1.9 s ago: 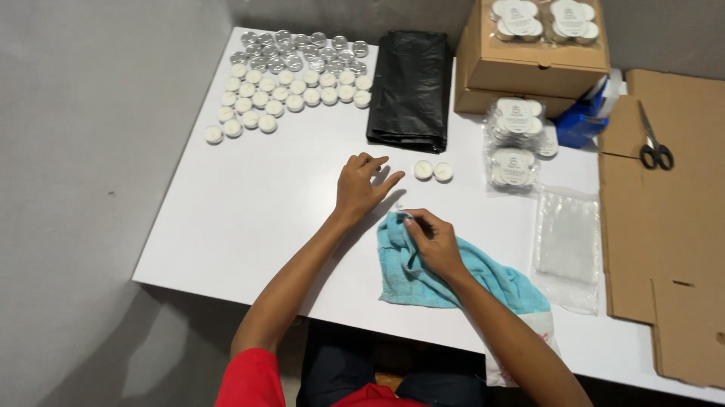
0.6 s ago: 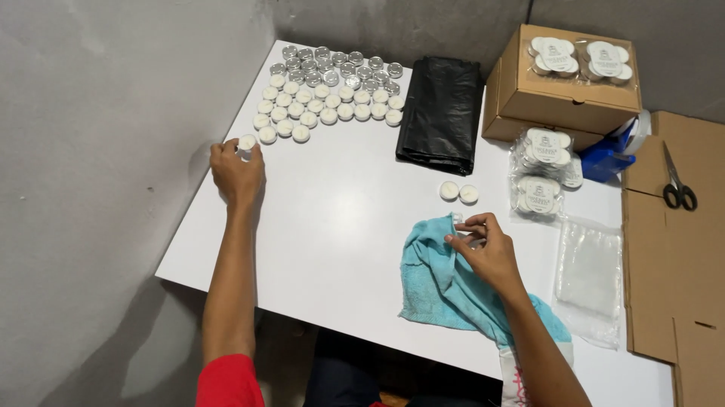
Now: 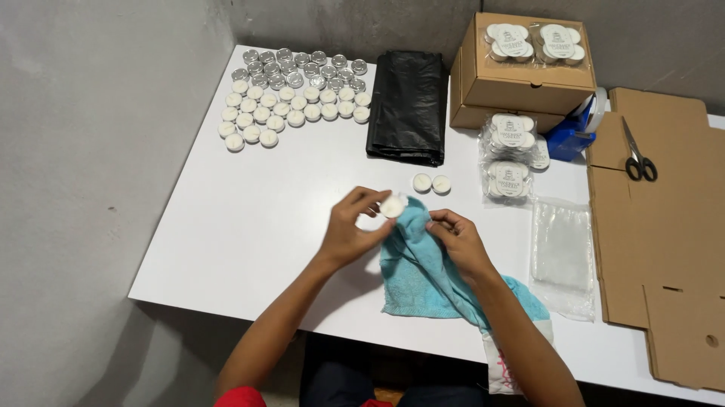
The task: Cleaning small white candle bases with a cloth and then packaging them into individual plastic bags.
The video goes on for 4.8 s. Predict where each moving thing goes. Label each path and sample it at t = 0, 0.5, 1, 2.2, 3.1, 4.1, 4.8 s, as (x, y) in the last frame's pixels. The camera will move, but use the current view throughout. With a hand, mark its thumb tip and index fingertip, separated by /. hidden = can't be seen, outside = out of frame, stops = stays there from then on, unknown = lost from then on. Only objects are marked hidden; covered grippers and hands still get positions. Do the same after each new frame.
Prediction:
white tealight candle: (391, 207) (409, 226) (409, 227) (407, 231) (411, 232) (411, 232) (411, 225)
left hand: (397, 221)/(392, 190) (412, 237)/(408, 213) (411, 239)/(407, 214) (410, 245)/(404, 215) (411, 244)/(402, 217) (410, 243)/(405, 216) (406, 236)/(406, 211)
right hand: (425, 226)/(421, 218) (427, 232)/(416, 218) (422, 235)/(416, 218) (415, 239)/(409, 219) (416, 245)/(413, 221) (416, 244)/(412, 223) (417, 238)/(421, 218)

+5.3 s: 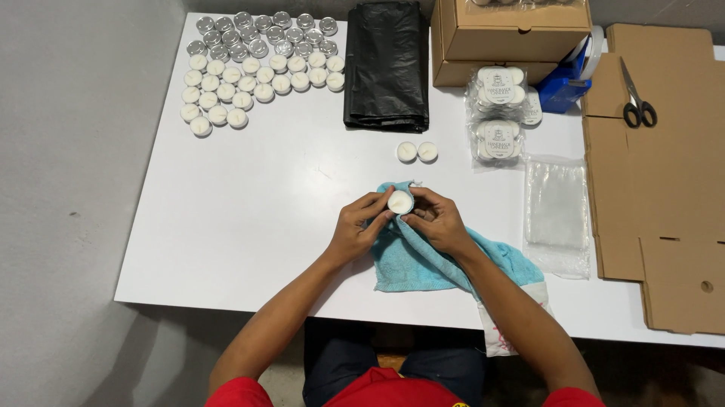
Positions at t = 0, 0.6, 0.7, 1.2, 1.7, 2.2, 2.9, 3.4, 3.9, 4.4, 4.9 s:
right hand: (403, 218)/(405, 192) (400, 219)/(412, 195) (400, 220)/(411, 196) (403, 219)/(412, 198) (411, 212)/(416, 202) (411, 209)/(417, 208) (401, 221)/(409, 197) (406, 216)/(421, 205) (410, 215)/(419, 204) (396, 219)/(402, 199) (403, 213)/(416, 200)

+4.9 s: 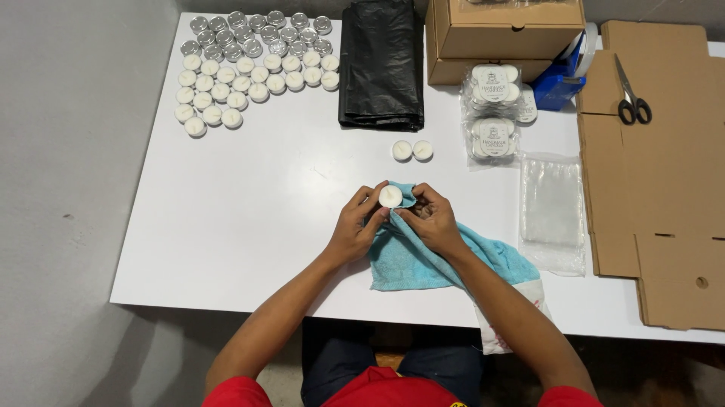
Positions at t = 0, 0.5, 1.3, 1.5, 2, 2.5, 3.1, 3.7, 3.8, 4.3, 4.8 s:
white tealight candle: (390, 197) (392, 201) (388, 197) (388, 197) (384, 201) (373, 153) (384, 148) stops
white tealight candle: (195, 128) (195, 128) (195, 128) (195, 128) (195, 128) (195, 128) (195, 128) (195, 128) (195, 128) (192, 129) (318, 153)
left hand: (386, 208)/(387, 179) (385, 210)/(390, 185) (383, 207)/(384, 182) (385, 208)/(383, 182) (387, 213)/(383, 188) (377, 162)/(366, 150) (376, 161)/(357, 143) (197, 147)/(174, 138) (200, 142)/(173, 134) (199, 134)/(179, 132) (326, 168)/(309, 140)
right hand: (398, 212)/(412, 198) (393, 214)/(394, 194) (406, 202)/(414, 203) (402, 201)/(407, 204) (400, 201)/(410, 201) (396, 204)/(404, 201) (392, 207)/(398, 204) (397, 209)/(404, 203) (396, 209)/(404, 203) (396, 209)/(403, 202) (401, 207)/(408, 197)

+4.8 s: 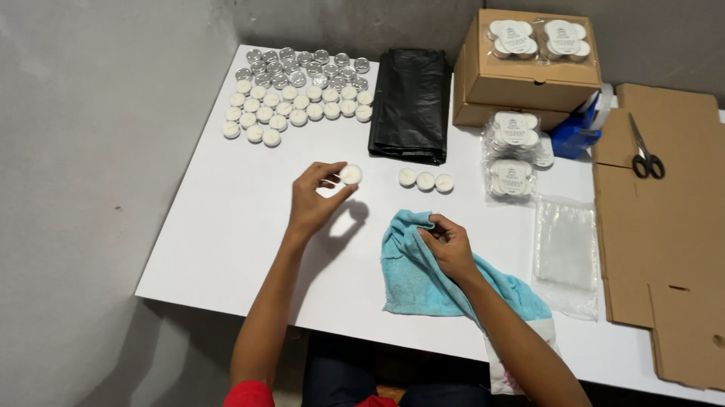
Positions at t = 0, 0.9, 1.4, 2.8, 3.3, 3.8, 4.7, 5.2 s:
white tealight candle: (350, 175) (412, 220) (414, 221) (416, 219) (416, 221) stops
left hand: (357, 190)/(344, 163) (413, 232)/(412, 207) (419, 235)/(416, 207) (413, 229)/(416, 204) (413, 230)/(417, 205) (416, 233)/(418, 207) stops
right hand: (420, 234)/(427, 225) (419, 230)/(420, 219) (419, 230)/(417, 212) (431, 225)/(428, 226) (425, 221)/(422, 219) (419, 232)/(420, 218) stops

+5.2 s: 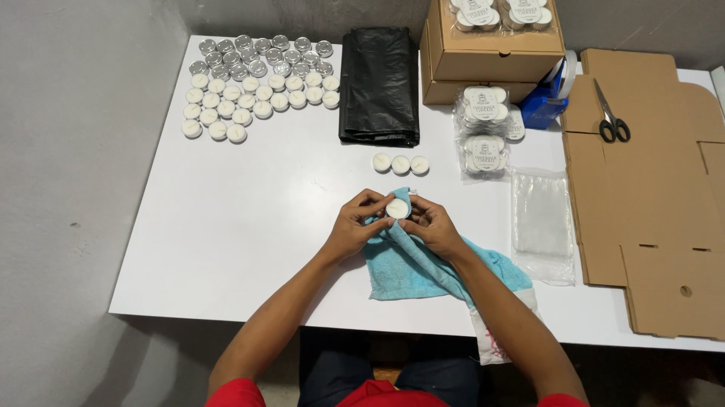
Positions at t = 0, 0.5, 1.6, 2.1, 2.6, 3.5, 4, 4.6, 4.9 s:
left hand: (394, 222)/(392, 193) (391, 219)/(394, 191) (388, 214)/(392, 189) (391, 211)/(395, 189) (389, 209)/(396, 188) stops
right hand: (395, 222)/(393, 199) (401, 218)/(409, 211) (410, 212)/(416, 213) (394, 216)/(412, 203) (398, 214)/(404, 200) (397, 216)/(400, 203) (400, 218)/(405, 210) (397, 216)/(403, 209) (401, 210)/(408, 208)

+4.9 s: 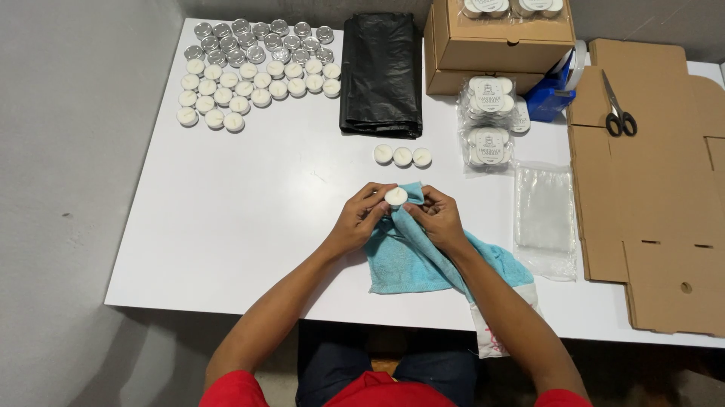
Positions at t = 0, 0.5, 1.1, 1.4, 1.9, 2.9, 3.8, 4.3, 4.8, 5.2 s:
right hand: (402, 202)/(409, 200) (404, 200)/(407, 200) (399, 209)/(405, 197) (398, 208)/(413, 200) (403, 207)/(401, 186) (395, 215)/(398, 199) (397, 209)/(400, 200) (403, 204)/(405, 206) (403, 210)/(402, 203) (405, 203)/(404, 203)

